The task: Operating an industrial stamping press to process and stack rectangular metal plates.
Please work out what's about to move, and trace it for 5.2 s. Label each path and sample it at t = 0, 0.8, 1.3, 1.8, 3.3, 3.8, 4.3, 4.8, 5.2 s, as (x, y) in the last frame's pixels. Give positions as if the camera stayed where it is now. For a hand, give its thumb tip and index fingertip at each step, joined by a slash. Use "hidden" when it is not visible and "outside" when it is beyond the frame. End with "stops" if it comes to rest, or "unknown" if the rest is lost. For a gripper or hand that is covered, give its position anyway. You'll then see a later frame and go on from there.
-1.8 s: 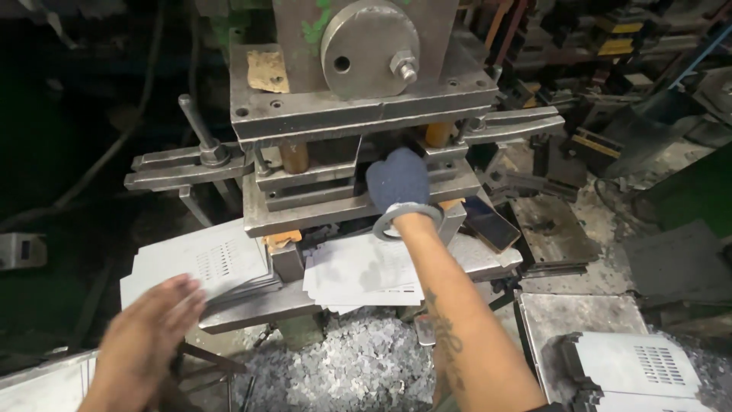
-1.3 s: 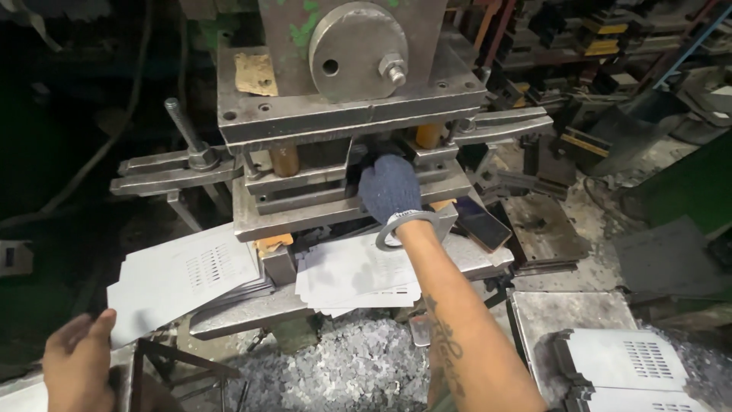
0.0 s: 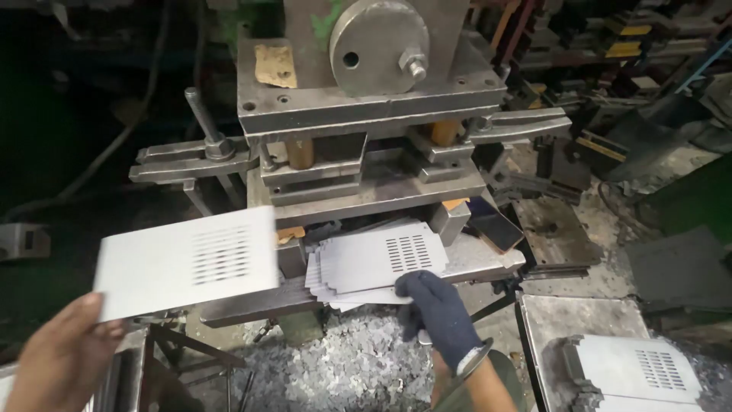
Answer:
slotted gray metal plate: (186, 263) hidden hidden hidden (383, 263) (372, 266) stops
slotted gray metal plate: hidden (205, 259) (205, 259) (205, 259) (182, 271) (189, 254) (184, 265) (192, 261) (367, 198)
left hand: (96, 292)/(115, 298) (292, 235)/(310, 235) (149, 284)/(169, 280) (138, 291)/(136, 297) (93, 301)/(105, 312) (96, 278)/(108, 287) (103, 301)/(114, 310) (99, 291)/(117, 294) (301, 219)/(320, 221)
right hand: (410, 280)/(397, 286) (375, 172)/(384, 179) (384, 174)/(390, 180) (378, 173)/(386, 180) (413, 278)/(398, 284) (406, 303)/(397, 311) (409, 311)/(400, 316) (387, 323)/(387, 335) (373, 219)/(361, 228)

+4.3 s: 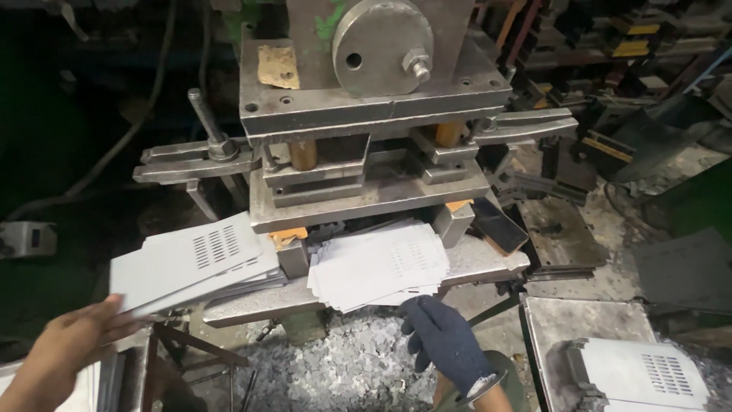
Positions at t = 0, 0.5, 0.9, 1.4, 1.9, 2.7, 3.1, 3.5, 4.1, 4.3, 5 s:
slotted gray metal plate: (186, 263) (194, 259) (368, 196) (367, 170) (381, 188) hidden hidden hidden hidden hidden (386, 254)
slotted gray metal plate: hidden hidden (201, 264) (201, 264) (201, 264) (201, 264) (201, 264) (201, 264) (201, 264) (198, 263) (138, 301)
left hand: (107, 299)/(118, 308) (103, 288)/(121, 292) (303, 217)/(321, 219) (304, 258)/(322, 253) (276, 284)/(295, 284) (220, 300)/(236, 300) (172, 306)/(187, 301) (121, 295)/(113, 292) (131, 301)/(135, 307) (135, 299)/(139, 307) (17, 347)/(33, 347)
right hand: (411, 309)/(402, 314) (389, 321)/(389, 333) (375, 217)/(362, 226) (387, 164)/(380, 179) (395, 200)/(382, 211) (391, 168)/(396, 175) (392, 166)/(396, 175) (386, 166)/(392, 175) (385, 163)/(385, 172) (388, 161)/(379, 159) (428, 271)/(414, 290)

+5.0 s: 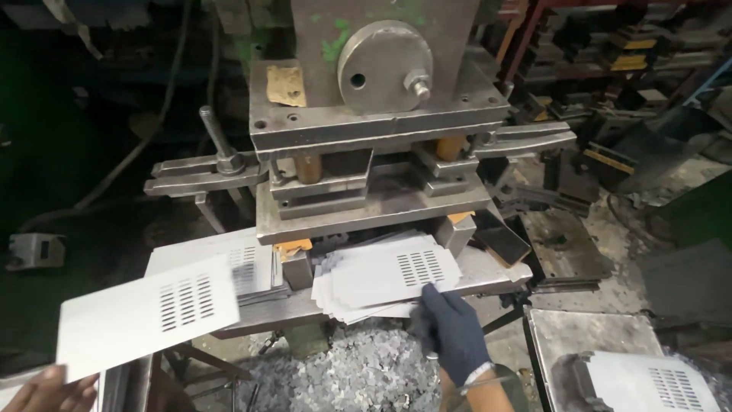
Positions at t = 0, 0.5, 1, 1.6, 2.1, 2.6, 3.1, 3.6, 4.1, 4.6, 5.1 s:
slotted gray metal plate: (392, 271) (374, 284) (374, 284) (374, 284) (374, 284) (374, 284) hidden hidden hidden hidden hidden
slotted gray metal plate: (149, 317) (388, 223) hidden hidden hidden (390, 222) (395, 282) (384, 281) stops
slotted gray metal plate: (212, 254) (212, 254) (212, 254) (212, 254) (210, 272) (181, 286) (178, 292) (226, 260) (400, 189) hidden hidden
left hand: (30, 361)/(44, 362) (306, 239)/(321, 243) (274, 282)/(291, 280) (168, 296)/(171, 295) (138, 298)/(142, 305) (104, 311)/(105, 323) (82, 327)/(86, 339) (132, 294)/(150, 297) (309, 229)/(329, 232) (179, 272)/(197, 273) (106, 327)/(107, 329)
right hand: (433, 288)/(420, 307) (391, 254)/(382, 263) (391, 186)/(398, 191) (392, 187)/(396, 193) (394, 189)/(392, 189) (418, 241)/(403, 261) (424, 295)/(416, 323) (405, 321)/(393, 330) (387, 198)/(375, 208) (408, 180)/(406, 190) (391, 184)/(393, 190)

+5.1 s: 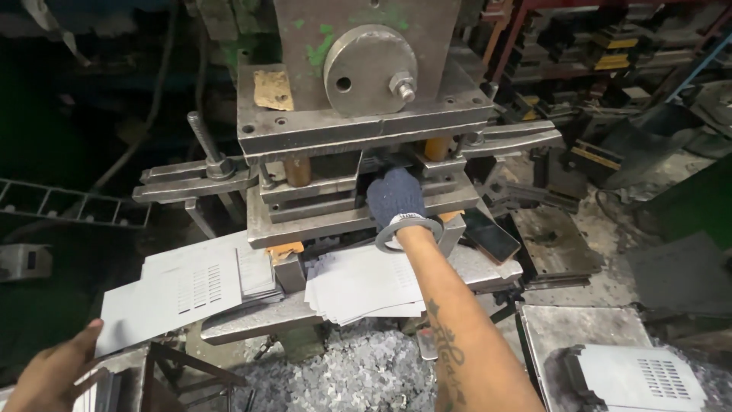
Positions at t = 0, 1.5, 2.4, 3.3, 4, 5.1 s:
slotted gray metal plate: hidden (379, 278) (364, 286) stops
slotted gray metal plate: (170, 302) (215, 275) hidden hidden hidden (378, 220)
slotted gray metal plate: hidden hidden (205, 274) (205, 274) (205, 274) (117, 283)
left hand: (92, 336)/(93, 338) (120, 314)/(138, 309) (234, 289)/(253, 284) (206, 268)/(177, 240) (235, 271)/(207, 240) (21, 308)/(37, 313)
right hand: (380, 185)/(382, 191) (411, 295)/(399, 313) (373, 184)/(378, 193) (386, 186)/(389, 192) (386, 185)/(390, 190) (407, 271)/(394, 271)

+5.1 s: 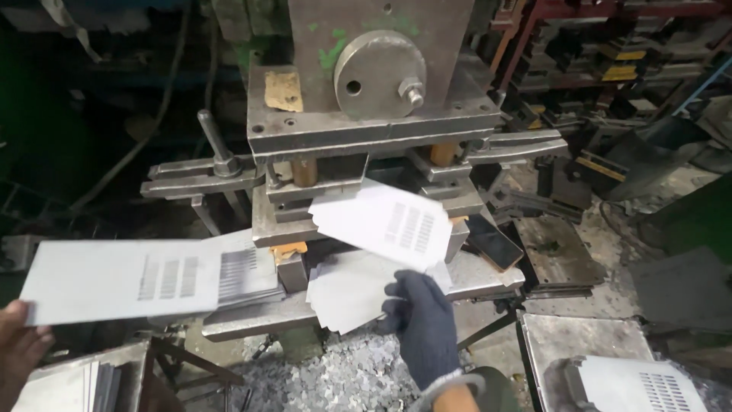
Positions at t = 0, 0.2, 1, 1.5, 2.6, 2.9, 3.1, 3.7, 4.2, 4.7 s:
slotted gray metal plate: (381, 224) (379, 268) (368, 288) (368, 288) (368, 288) (368, 288) (368, 288) hidden hidden hidden
slotted gray metal plate: (122, 282) (161, 262) (382, 189) hidden hidden hidden (375, 196) (375, 288) (361, 282) (361, 282)
slotted gray metal plate: (229, 271) (229, 271) (229, 271) (229, 271) (229, 271) (194, 280) (166, 289) (301, 254) (360, 196) (360, 190)
left hand: (28, 304)/(44, 309) (58, 282)/(82, 286) (301, 221)/(319, 220) (201, 240)/(199, 234) (206, 262)/(185, 244) (153, 294)/(125, 311) (98, 315)/(103, 329) (227, 263)/(246, 266) (292, 230)/(312, 231) (216, 242)/(232, 242)
right hand: (409, 275)/(396, 275) (414, 289)/(401, 287) (382, 194)/(376, 203) (397, 185)/(396, 196) (389, 188)/(387, 194) (392, 184)/(388, 172) (395, 196)/(389, 208) (402, 291)/(394, 310) (377, 208)/(366, 222) (373, 192)/(379, 201)

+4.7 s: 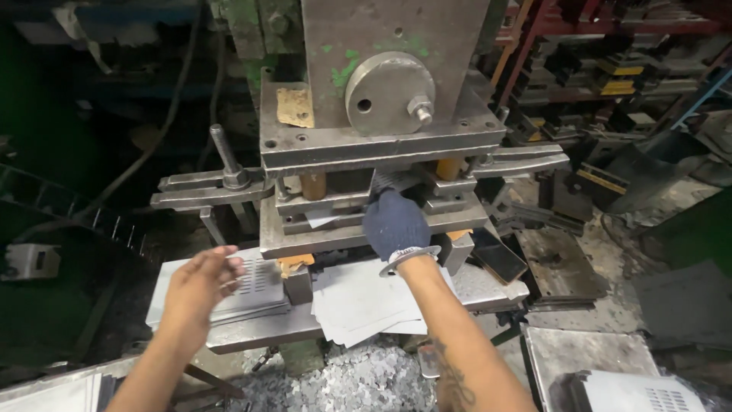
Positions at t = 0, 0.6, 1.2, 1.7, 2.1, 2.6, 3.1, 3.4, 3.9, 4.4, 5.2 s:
slotted gray metal plate: (364, 204) (366, 215) (376, 182) hidden hidden hidden (374, 225) (383, 292) (376, 296) stops
slotted gray metal plate: (217, 286) (217, 286) (217, 286) (217, 286) (217, 286) (217, 286) (217, 286) (217, 286) (217, 286) (206, 296) (387, 213)
left hand: (218, 253)/(234, 253) (213, 267)/(222, 271) (213, 268)/(219, 269) (214, 268)/(221, 269) (214, 269)/(219, 269) (214, 270)/(218, 271) (190, 284)/(187, 275) (146, 306)/(145, 310) (143, 309)/(144, 318) (148, 351)/(158, 356) (316, 237)/(333, 241)
right hand: (375, 204)/(381, 213) (388, 216)/(381, 229) (389, 206)/(383, 214) (393, 198)/(389, 209) (383, 199)/(389, 209) (387, 198)/(379, 208) (397, 242)/(392, 261) (417, 305)/(405, 323) (397, 318)/(386, 343) (390, 335)/(378, 351) (380, 239)/(378, 239)

